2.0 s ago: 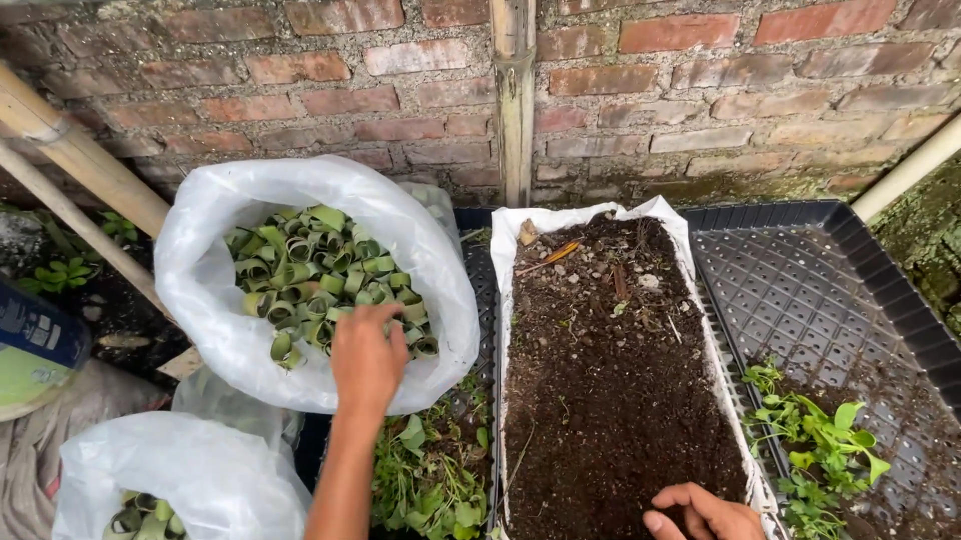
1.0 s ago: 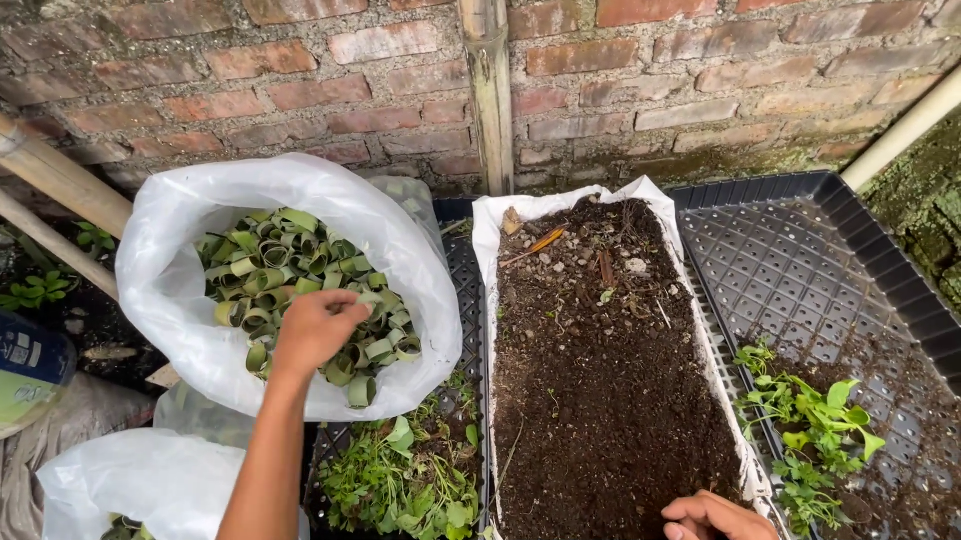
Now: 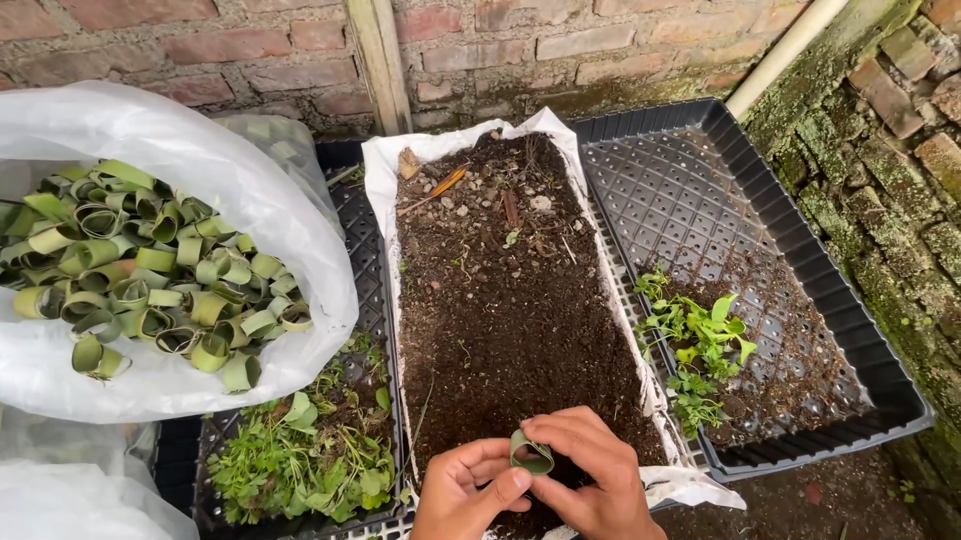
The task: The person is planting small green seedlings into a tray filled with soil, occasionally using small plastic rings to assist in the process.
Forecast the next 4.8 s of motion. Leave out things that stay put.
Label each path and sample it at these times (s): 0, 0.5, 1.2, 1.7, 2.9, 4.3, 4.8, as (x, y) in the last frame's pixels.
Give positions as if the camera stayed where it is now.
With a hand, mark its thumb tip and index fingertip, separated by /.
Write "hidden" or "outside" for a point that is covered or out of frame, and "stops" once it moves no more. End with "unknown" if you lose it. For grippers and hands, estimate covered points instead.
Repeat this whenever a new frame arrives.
green rolled leaf ring: (530, 453) (521, 460) (510, 506) (512, 500) (515, 518) (533, 536) (522, 529)
left hand: (531, 470)/(534, 446) (508, 470)/(517, 436) (495, 491)/(497, 468) (500, 513)/(504, 490) (515, 529)/(515, 516) outside (538, 538)/outside
right hand: (517, 471)/(524, 432) (515, 502)/(528, 421) (522, 513)/(522, 529) (515, 517)/(516, 523) (535, 525)/(515, 494) (541, 524)/(515, 512) (528, 514)/(507, 504)

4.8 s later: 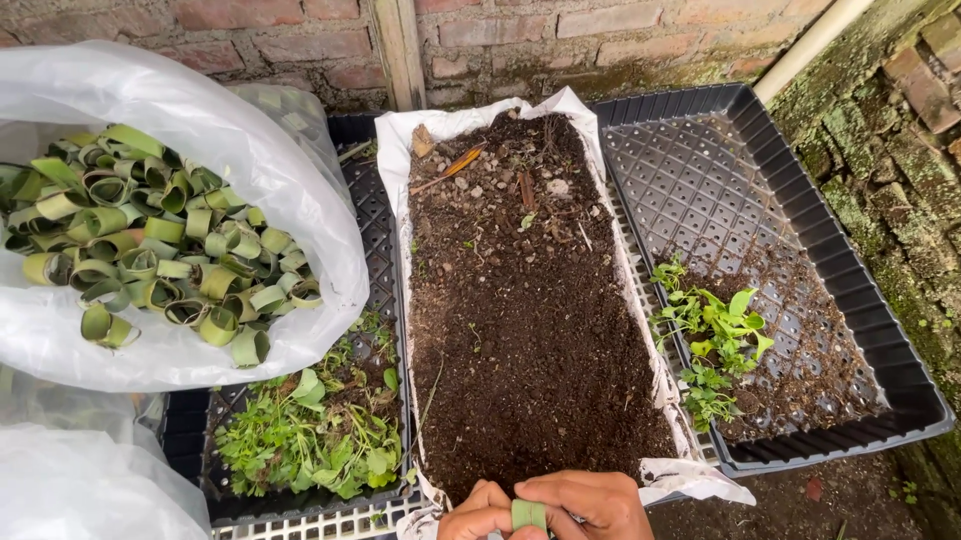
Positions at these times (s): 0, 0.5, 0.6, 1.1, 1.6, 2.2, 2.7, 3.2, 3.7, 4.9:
green rolled leaf ring: (529, 516) (426, 491) (435, 495) (449, 490) (463, 486) (466, 473) (431, 469) (426, 464) (422, 469) (401, 474)
left hand: (543, 526)/(539, 534) (427, 509)/(435, 491) (436, 512)/(447, 494) (448, 505)/(451, 493) (461, 494)/(467, 485) (463, 484)/(465, 471) (422, 483)/(436, 452) (419, 479)/(429, 461) (413, 481)/(428, 468) (392, 488)/(412, 479)
right hand: (536, 502)/(515, 492) (525, 428)/(513, 414) (508, 418)/(506, 404) (478, 356)/(472, 342) (494, 367)/(476, 357) (476, 351)/(468, 330) (529, 305)/(510, 269) (568, 431)/(560, 429) (453, 389)/(426, 373) (473, 418)/(459, 379)

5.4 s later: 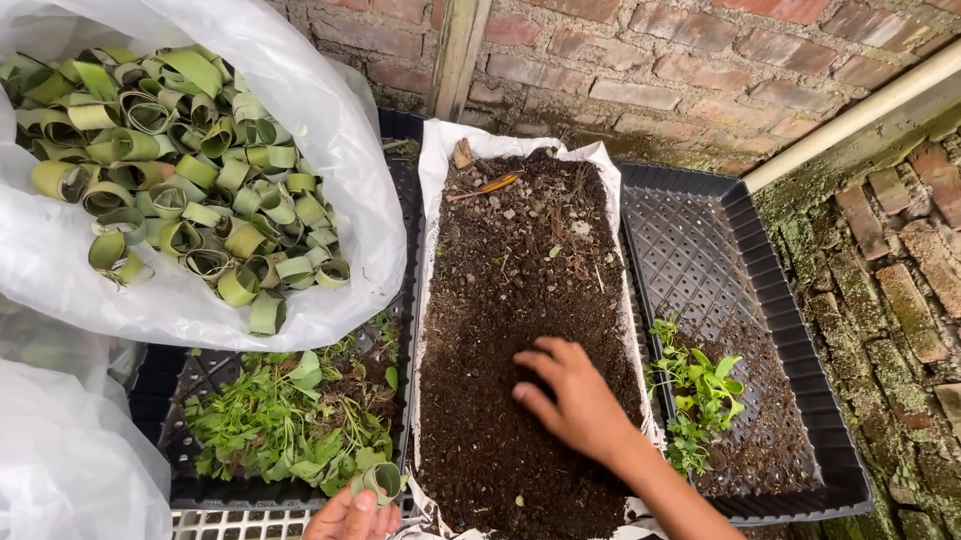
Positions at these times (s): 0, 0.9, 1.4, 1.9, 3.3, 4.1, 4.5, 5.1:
green rolled leaf ring: (378, 483) (390, 490) (407, 485) (427, 495) (482, 509) (503, 421) stops
left hand: (367, 495)/(383, 474) (381, 502)/(394, 500) (386, 495)/(398, 505) (401, 498)/(419, 519) (457, 516)/(476, 527) (335, 427)/(333, 419) (357, 412)/(339, 417) (367, 432)/(375, 421)
right hand: (514, 397)/(512, 361) (535, 420)/(521, 381) (539, 397)/(533, 360) (560, 380)/(568, 341) (480, 537)/(471, 476) (526, 442)/(521, 392) (538, 451)/(533, 400) (526, 448)/(524, 397)

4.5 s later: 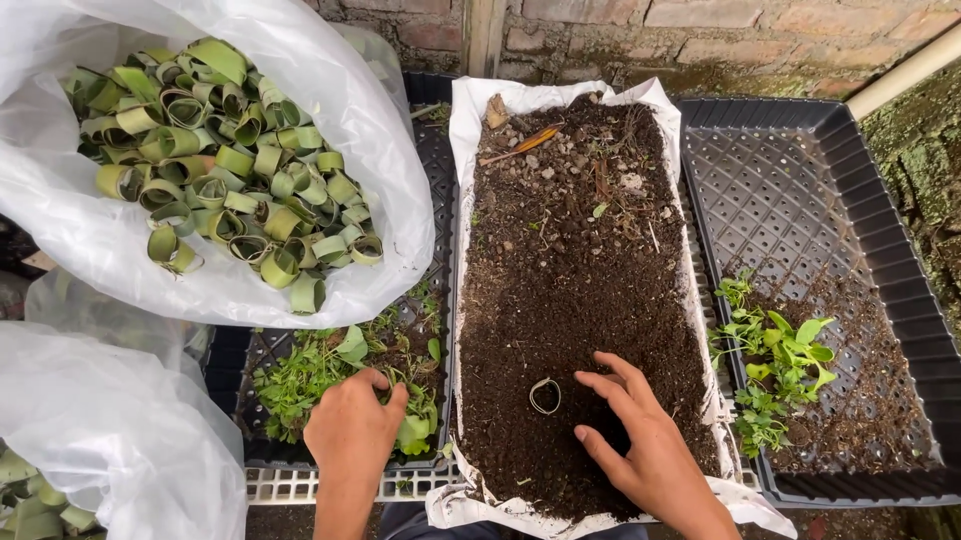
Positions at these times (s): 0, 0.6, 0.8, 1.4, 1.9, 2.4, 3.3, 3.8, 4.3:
broad-leaved green seedling: (411, 429) (415, 428) (427, 418) (453, 445) (493, 439) (463, 427) (487, 386) (459, 369) (431, 359)
left hand: (401, 386)/(386, 390) (399, 411)/(409, 399) (440, 407)/(446, 396) (478, 435)/(485, 421) (489, 446)/(493, 434) (460, 439)/(461, 425) (531, 422)/(536, 384) (487, 376)/(486, 361) (463, 361)/(460, 349)
right hand: (581, 429)/(575, 376) (562, 428)/(559, 375) (507, 428)/(495, 380) (517, 426)/(513, 414) (514, 440)/(502, 431) (571, 370)/(567, 352) (543, 394)/(533, 379) (556, 399)/(551, 378) (649, 316)/(657, 274)

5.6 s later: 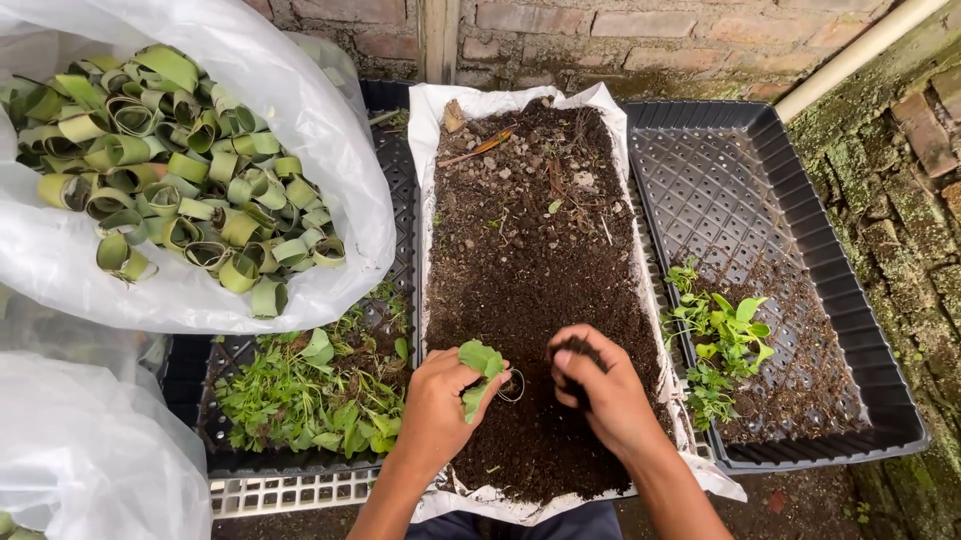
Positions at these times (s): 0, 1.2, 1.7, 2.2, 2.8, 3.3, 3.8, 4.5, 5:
broad-leaved green seedling: (480, 369) (484, 367) (487, 369) (493, 371) (496, 372) (498, 374) (506, 374) (499, 375) (498, 376)
left hand: (508, 378)/(504, 377) (508, 376)/(500, 375) (508, 373)/(492, 388) (515, 378)/(498, 393) (515, 380)/(500, 397) (518, 384)/(512, 387) (516, 386)/(519, 375) (509, 383)/(512, 367) (510, 384)/(511, 363)
right hand: (556, 362)/(554, 360) (536, 407)/(524, 367) (535, 429)/(509, 387) (533, 434)/(510, 393) (533, 440)/(502, 403) (528, 418)/(533, 356) (530, 399)/(521, 373) (554, 394)/(521, 361) (549, 416)/(514, 376)

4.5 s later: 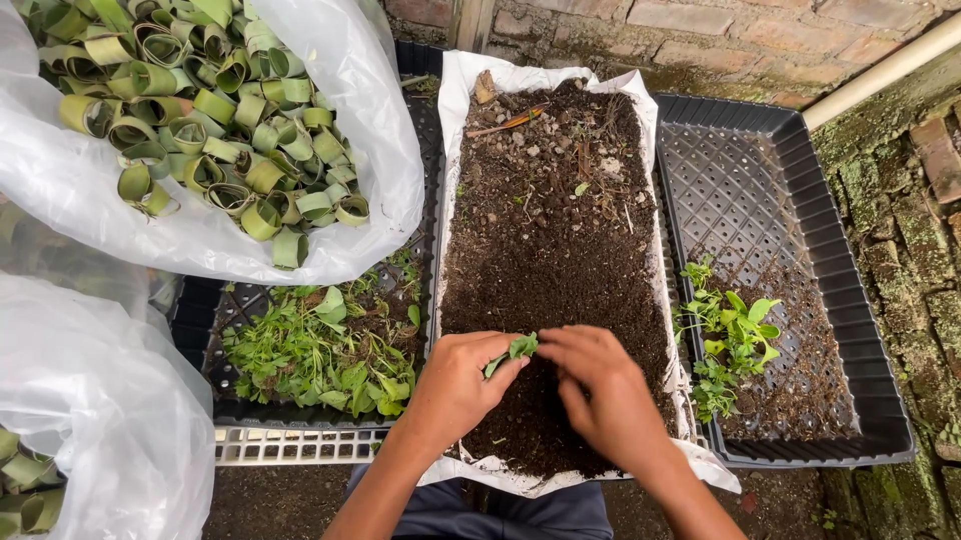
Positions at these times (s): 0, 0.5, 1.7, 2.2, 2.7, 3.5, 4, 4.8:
right hand: (568, 374)/(538, 338) (558, 396)/(528, 353) (539, 405)/(521, 366) (544, 402)/(528, 352) (557, 406)/(536, 352) (553, 413)/(527, 364) (549, 376)/(544, 358) (532, 359)/(540, 347)

